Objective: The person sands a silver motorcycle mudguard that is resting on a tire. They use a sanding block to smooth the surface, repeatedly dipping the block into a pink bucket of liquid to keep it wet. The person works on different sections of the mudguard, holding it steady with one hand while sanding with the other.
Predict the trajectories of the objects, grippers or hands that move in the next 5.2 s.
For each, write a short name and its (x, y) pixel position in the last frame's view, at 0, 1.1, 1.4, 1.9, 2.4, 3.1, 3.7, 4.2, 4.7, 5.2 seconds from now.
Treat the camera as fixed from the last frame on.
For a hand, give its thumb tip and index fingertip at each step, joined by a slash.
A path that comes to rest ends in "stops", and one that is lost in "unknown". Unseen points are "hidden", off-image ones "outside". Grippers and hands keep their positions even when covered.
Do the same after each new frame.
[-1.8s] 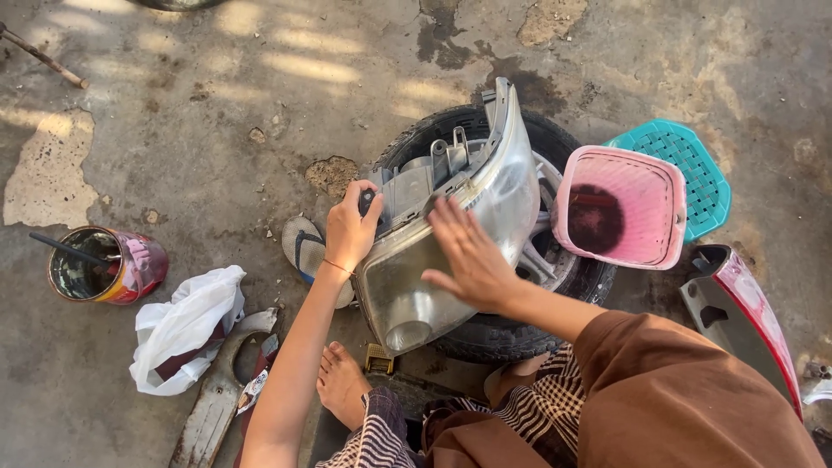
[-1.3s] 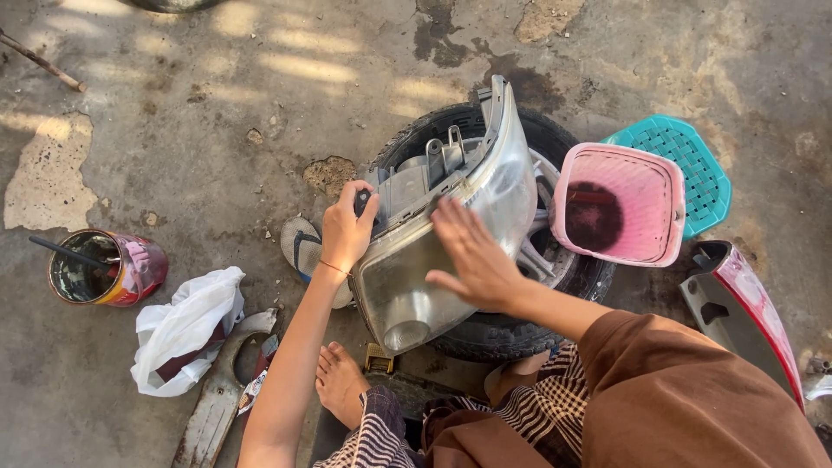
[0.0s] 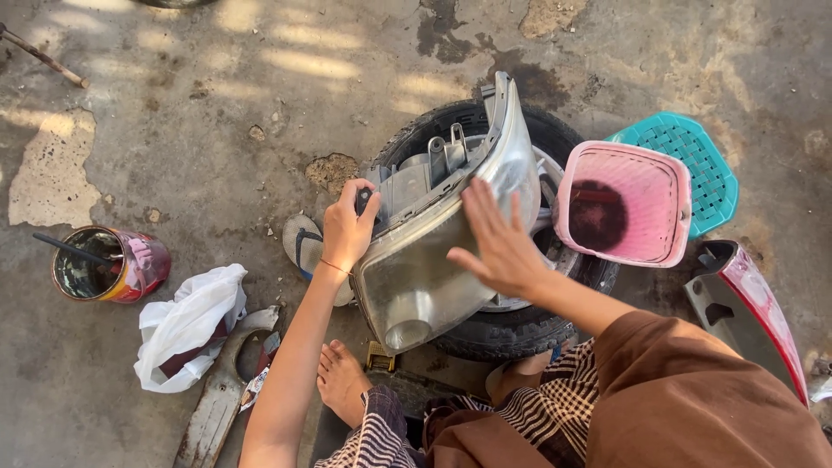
silver headlight-shaped part (mudguard): (447, 224) (448, 223) (448, 224) (448, 224) (449, 223) (447, 224) (447, 226) (448, 225) (459, 211) (459, 211)
dark red-edged sanding block: (473, 191) (443, 217) (441, 223) (428, 231) (443, 208) (433, 221) (463, 187) (455, 209) (608, 161) (607, 209)
left hand: (376, 195)/(371, 192) (376, 195)/(370, 192) (375, 196)/(371, 192) (375, 196)/(371, 192) (375, 196)/(371, 192) (375, 195)/(370, 191) (375, 196)/(371, 192) (376, 193)/(370, 188) (490, 212)/(491, 197) (562, 275)/(593, 237)
right hand: (445, 252)/(460, 191) (433, 278)/(430, 219) (428, 287)/(429, 224) (429, 297)/(418, 235) (434, 270)/(432, 210) (428, 284)/(423, 223) (446, 244)/(451, 188) (468, 232)/(445, 211) (620, 176)/(628, 141) (618, 221)/(604, 205)

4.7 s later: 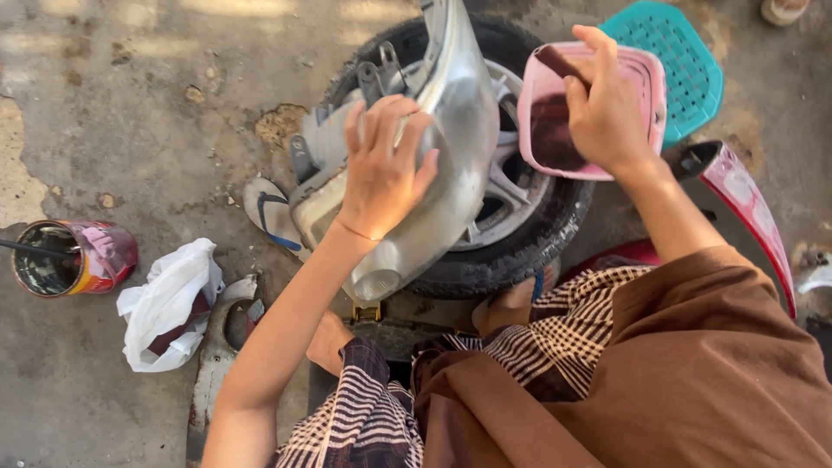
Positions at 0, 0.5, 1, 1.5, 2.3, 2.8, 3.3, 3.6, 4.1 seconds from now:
silver headlight-shaped part (mudguard): (410, 159) (410, 159) (410, 159) (410, 159) (410, 159) (397, 152) (388, 153) stops
dark red-edged sanding block: (559, 64) (575, 124) (567, 129) (574, 110) (383, 188) (379, 182) (349, 211) (388, 159) (361, 186)
left hand: (430, 144)/(425, 126) (529, 204)/(557, 158) (524, 212)/(550, 164) (524, 209)/(551, 161) (326, 146)/(332, 110) (322, 177)/(331, 151) (314, 177)/(327, 154) stops
right hand: (575, 81)/(579, 35) (587, 136)/(572, 120) (589, 142)/(571, 122) (598, 111)/(584, 101) (370, 249)/(375, 194) (337, 236)/(374, 182) (320, 274)/(337, 219) (347, 217)/(385, 156) (328, 246)/(349, 187)

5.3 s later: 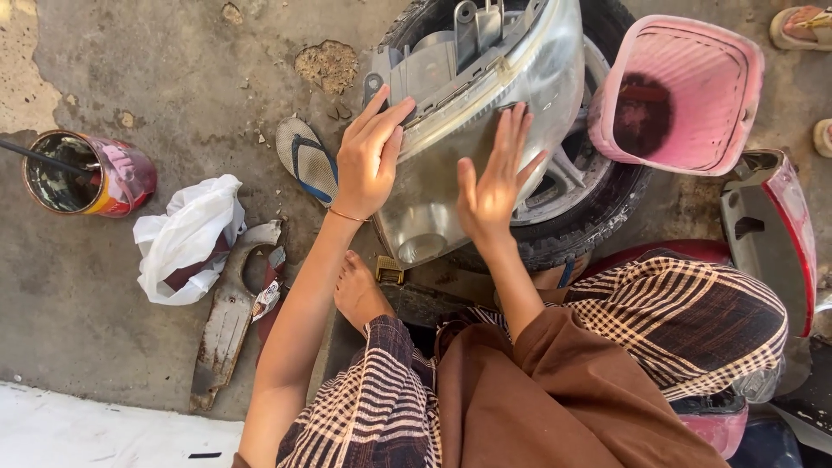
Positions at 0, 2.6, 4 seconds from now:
silver headlight-shaped part (mudguard): (473, 112) (597, 164) (495, 124)
dark red-edged sanding block: (511, 114) outside (454, 161)
left hand: (394, 126)/(412, 105) outside (440, 111)/(445, 91)
right hand: (465, 156)/(509, 111) outside (412, 213)/(441, 163)

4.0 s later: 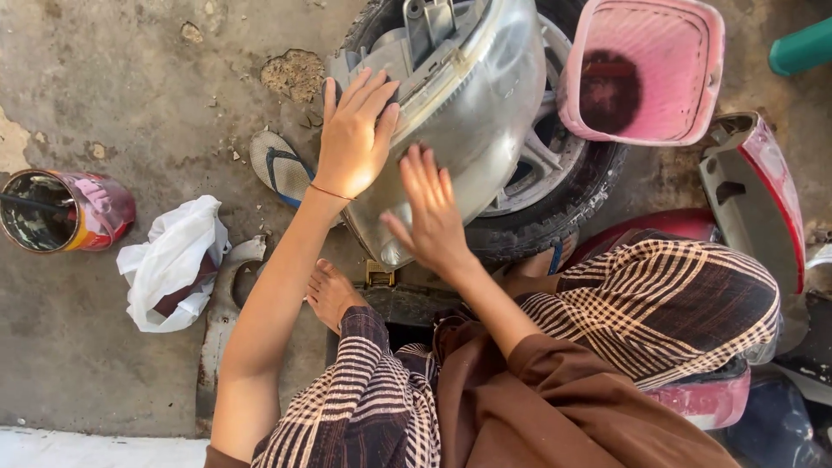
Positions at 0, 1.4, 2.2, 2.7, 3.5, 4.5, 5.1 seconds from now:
dark red-edged sanding block: (416, 156) (434, 132) (486, 87) (497, 78) (478, 70) (470, 72) (420, 124)
right hand: (380, 213)/(403, 160) (392, 196)/(421, 140) (427, 141)/(474, 90) (443, 137)/(490, 74) (440, 124)/(468, 66) (424, 127)/(460, 65) (380, 188)/(404, 125)

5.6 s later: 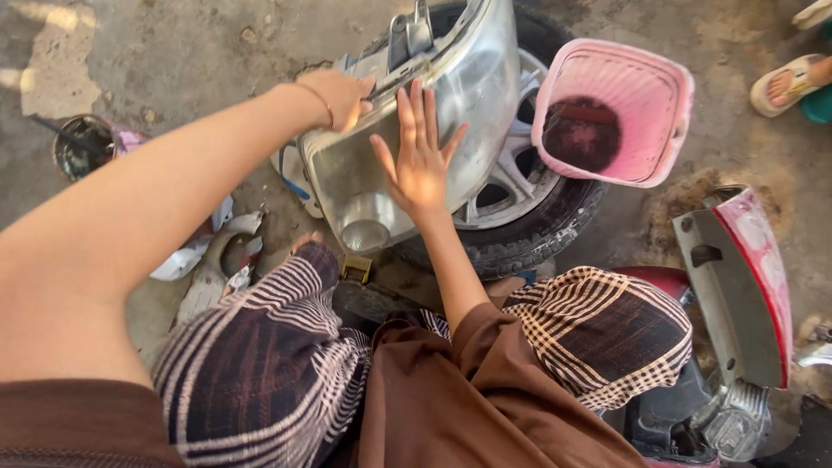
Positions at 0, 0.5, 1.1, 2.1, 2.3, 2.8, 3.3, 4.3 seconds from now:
silver headlight-shaped part (mudguard): (413, 117) (412, 125) (418, 133) (427, 132) stops
dark red-edged sanding block: (413, 95) (437, 83) (433, 82) (399, 110) (431, 98) (570, 99) (558, 86) (422, 70)
left hand: (369, 104)/(373, 80) (363, 100)/(355, 95) (367, 100)/(367, 87) (373, 110)/(380, 85) (370, 116)/(373, 87) (375, 110)/(355, 97) (374, 107)/(360, 92) (347, 113)/(364, 91)
right hand: (372, 137)/(402, 92) (387, 120)/(425, 81) (384, 117)/(422, 79) (377, 147)/(384, 110) (422, 130)/(420, 93) (585, 107)/(584, 94) (556, 98)/(551, 71) (377, 107)/(417, 66)

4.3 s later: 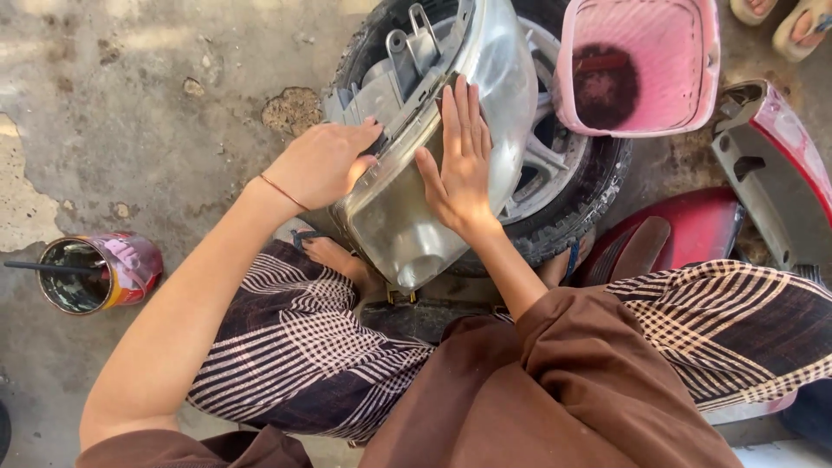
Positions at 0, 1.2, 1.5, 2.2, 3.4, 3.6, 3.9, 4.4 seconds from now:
silver headlight-shaped part (mudguard): (435, 140) (427, 146) (419, 152) stops
dark red-edged sanding block: (454, 94) (480, 121) (543, 101) (583, 81) outside outside outside (534, 48)
pink plastic bucket: (637, 65) (637, 65) (637, 65) (634, 54) outside outside outside outside
left hand: (375, 162)/(381, 129) (472, 109)/(457, 102) (530, 88)/(521, 90) (562, 78)/(558, 87) outside outside outside (519, 57)/(512, 64)
right hand: (415, 150)/(445, 90) (731, 40)/(739, 32) (602, 45)/(599, 39) (685, 48)/(717, 40) outside outside outside (601, 45)/outside

